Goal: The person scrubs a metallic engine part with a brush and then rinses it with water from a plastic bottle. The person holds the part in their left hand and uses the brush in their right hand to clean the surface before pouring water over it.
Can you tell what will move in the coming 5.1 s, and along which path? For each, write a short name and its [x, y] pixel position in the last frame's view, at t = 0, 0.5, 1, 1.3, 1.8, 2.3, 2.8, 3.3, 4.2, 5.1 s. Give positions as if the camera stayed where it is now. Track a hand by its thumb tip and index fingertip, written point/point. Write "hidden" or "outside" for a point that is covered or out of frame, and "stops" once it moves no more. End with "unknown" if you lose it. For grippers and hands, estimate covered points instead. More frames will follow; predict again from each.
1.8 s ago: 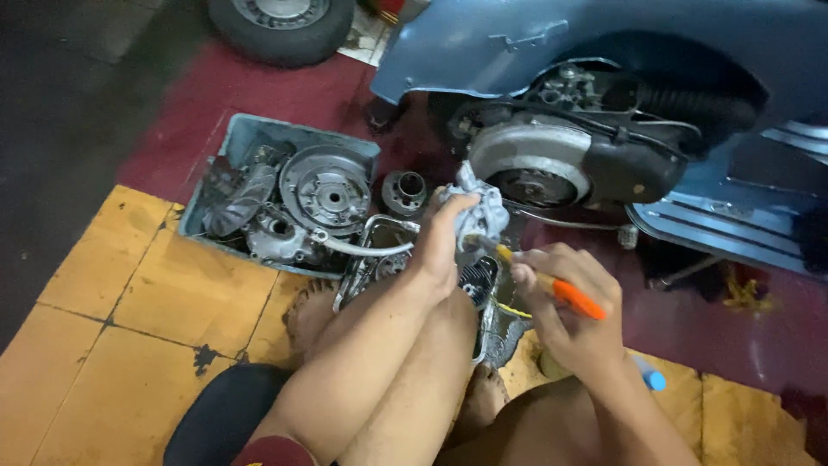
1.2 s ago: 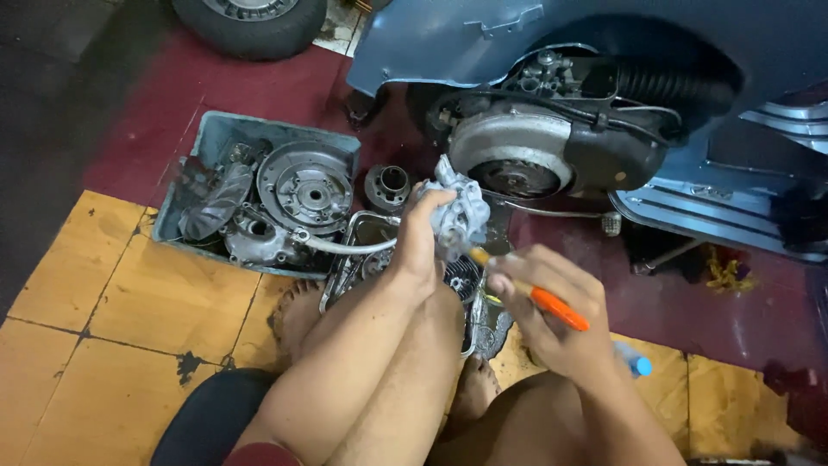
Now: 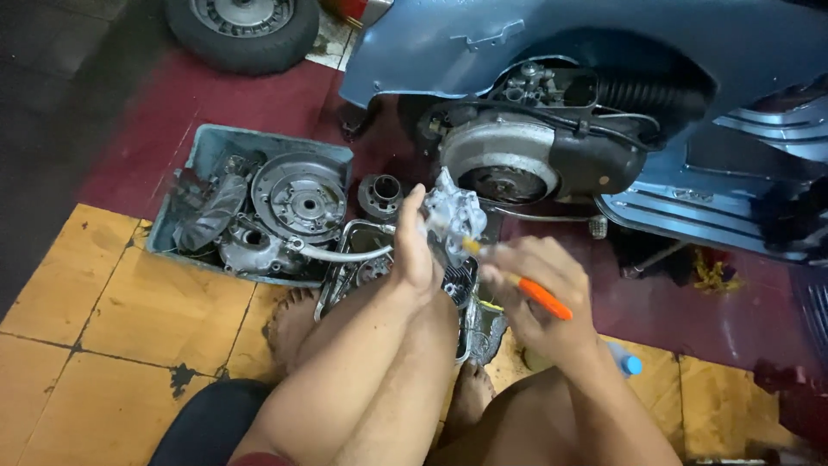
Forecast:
orange and yellow paintbrush: [510, 276] [506, 274] [528, 258] [577, 228] [565, 235] [572, 236] [583, 228] [565, 241] [546, 259] [524, 265]
left hand: [415, 189]/[445, 190] [426, 190]/[448, 192] [428, 195]/[455, 200] [415, 188]/[443, 190] [412, 181]/[442, 194] [433, 180]/[460, 194] [429, 186]/[452, 196] [431, 186]/[455, 194] [420, 181]/[449, 194] [420, 186]/[444, 197]
right hand: [486, 275]/[483, 262] [494, 273]/[484, 264] [510, 259]/[502, 251] [575, 207]/[558, 218] [548, 227]/[541, 226] [568, 225]/[554, 229] [583, 214]/[563, 215] [552, 232]/[540, 232] [529, 252]/[519, 251] [508, 262]/[495, 259]

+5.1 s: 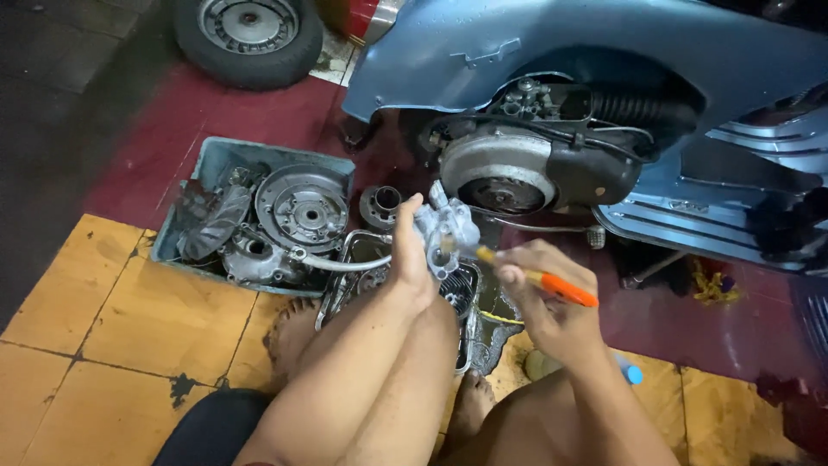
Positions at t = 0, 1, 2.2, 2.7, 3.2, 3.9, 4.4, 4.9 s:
silver metal carburetor: [446, 229] [454, 231] [450, 228] [453, 233] [453, 229] [463, 246] stops
orange and yellow paintbrush: [520, 272] [503, 275] [504, 280] [539, 266] [508, 277] [558, 255] [566, 254] [555, 260]
left hand: [419, 196]/[443, 207] [415, 202]/[446, 215] [419, 196]/[445, 202] [427, 199]/[445, 203] [428, 197]/[445, 200] [442, 205]/[461, 214] [454, 206]/[471, 223] [444, 204]/[464, 224]
right hand: [505, 269]/[492, 266] [489, 277]/[480, 271] [489, 279]/[482, 275] [525, 260]/[514, 256] [487, 279]/[483, 280] [550, 248]/[535, 244] [554, 245]/[544, 237] [542, 250]/[529, 252]

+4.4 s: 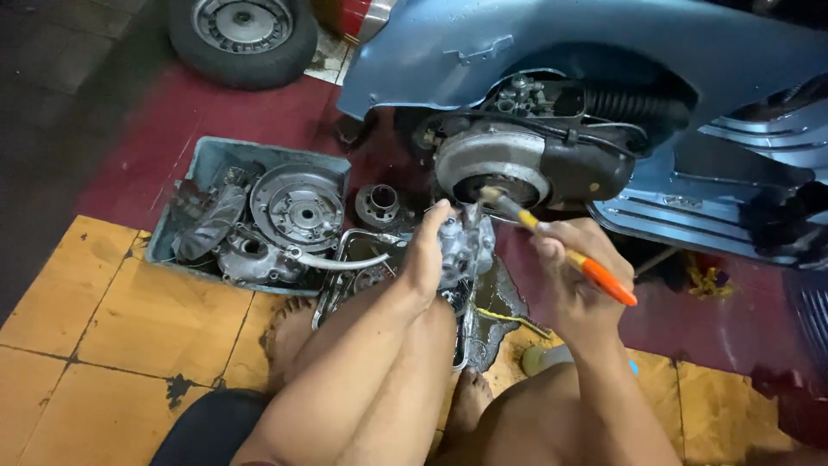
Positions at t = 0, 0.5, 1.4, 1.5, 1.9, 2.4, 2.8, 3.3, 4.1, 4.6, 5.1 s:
silver metal carburetor: [463, 246] [459, 243] [438, 222] [437, 223] [438, 226] [446, 229] [450, 234] [435, 226] stops
left hand: [448, 201]/[465, 219] [438, 199]/[459, 219] [385, 186]/[430, 204] [379, 182]/[432, 198] [380, 181]/[436, 199] [395, 179]/[447, 190] [402, 184]/[445, 202] [390, 182]/[428, 200] [388, 179]/[418, 198] [392, 185]/[422, 204] [394, 175]/[425, 194]
right hand: [547, 238]/[537, 230] [535, 243]/[523, 245] [563, 231]/[547, 232] [562, 226]/[550, 226] [570, 229]/[550, 231] [567, 223]/[554, 221] [571, 227]/[550, 225] [551, 237]/[541, 231] [538, 239]/[521, 242] [541, 233]/[525, 231] [556, 225]/[546, 223]

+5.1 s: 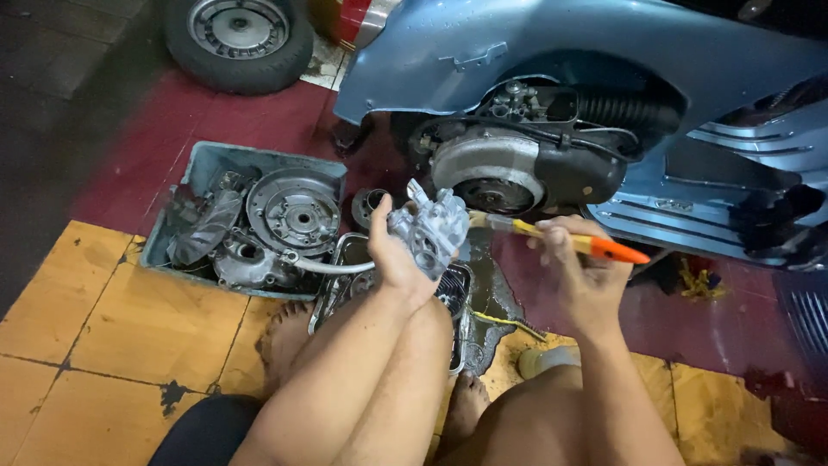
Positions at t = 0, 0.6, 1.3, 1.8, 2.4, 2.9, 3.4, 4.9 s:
orange and yellow paintbrush: [556, 237] [550, 243] [554, 242] [545, 254] [546, 255] [551, 244] [545, 254] [535, 278]
left hand: [392, 180]/[422, 198] [405, 192]/[432, 213] [412, 192]/[442, 204] [410, 199]/[440, 207] [412, 198]/[455, 209] [405, 200]/[445, 208] [405, 201]/[447, 206] [412, 202]/[437, 220]
right hand: [551, 228]/[541, 227] [551, 237]/[534, 233] [545, 238]/[530, 236] [532, 247]/[516, 242] [546, 252]/[533, 261] [548, 244]/[530, 237] [543, 250]/[525, 245] [526, 280]/[509, 281]

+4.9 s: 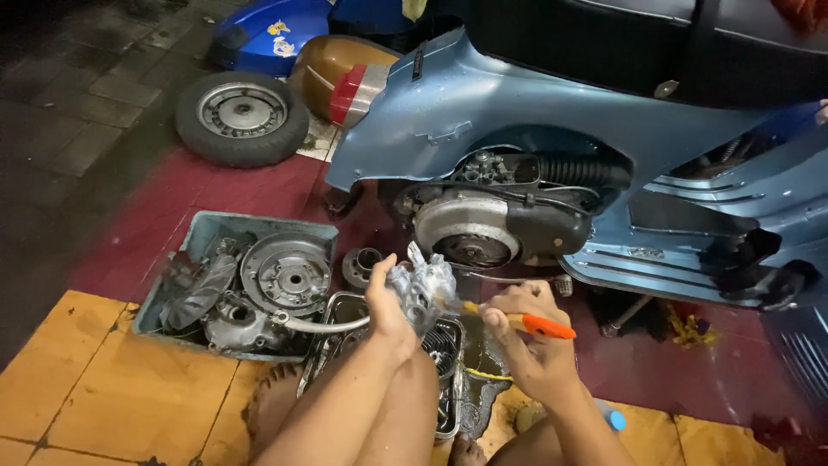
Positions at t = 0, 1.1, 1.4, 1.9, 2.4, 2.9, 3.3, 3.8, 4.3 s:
silver metal carburetor: [423, 287] [410, 279] [410, 275] [411, 276] [412, 278] [412, 280] [422, 284] [420, 283] [414, 280]
orange and yellow paintbrush: [505, 318] [495, 310] [471, 317] [463, 330] [460, 325] [500, 311] [505, 303] [496, 318] [506, 301]
left hand: [395, 256]/[419, 271] [380, 253]/[404, 257] [376, 254]/[409, 264] [378, 254]/[406, 259] [380, 255]/[408, 259] [379, 255]/[414, 257] [388, 256]/[411, 269] [391, 257]/[410, 273] [386, 252]/[407, 265]
right hand: [495, 320]/[482, 322] [487, 304]/[475, 306] [460, 321]/[452, 320] [444, 332]/[440, 333] [446, 324]/[445, 322] [489, 310]/[476, 305] [489, 300]/[480, 293] [479, 317]/[470, 311] [497, 298]/[487, 299]

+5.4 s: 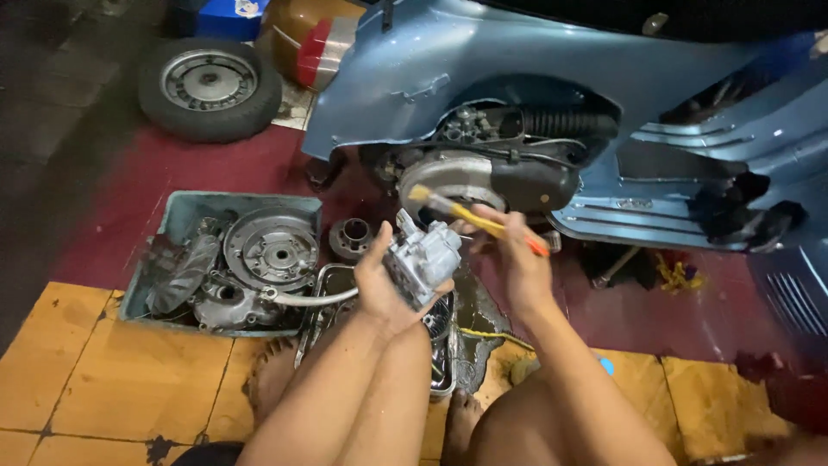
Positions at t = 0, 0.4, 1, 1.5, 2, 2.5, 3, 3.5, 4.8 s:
silver metal carburetor: [422, 260] [425, 255] [402, 249] [415, 254] [390, 245] stops
orange and yellow paintbrush: [479, 220] [451, 244] [414, 240] [425, 246] [397, 243] [394, 239] stops
plastic bottle with blue cap: [558, 368] [558, 368] [558, 368] [555, 355] [661, 175] [585, 259] [597, 244] [581, 225] [604, 267]
left hand: [388, 211]/[430, 228] [384, 210]/[422, 232] [369, 209]/[396, 222] [385, 208]/[413, 227] [361, 209]/[395, 217] [362, 205]/[391, 217] [370, 210]/[389, 216] stops
right hand: [517, 217]/[482, 210] [459, 249]/[454, 241] [581, 364]/[644, 364] [553, 367]/[576, 338] [765, 223]/[776, 252] [698, 230]/[712, 230] [711, 241]/[730, 242] [680, 240]/[675, 251] [688, 246]/[740, 248]

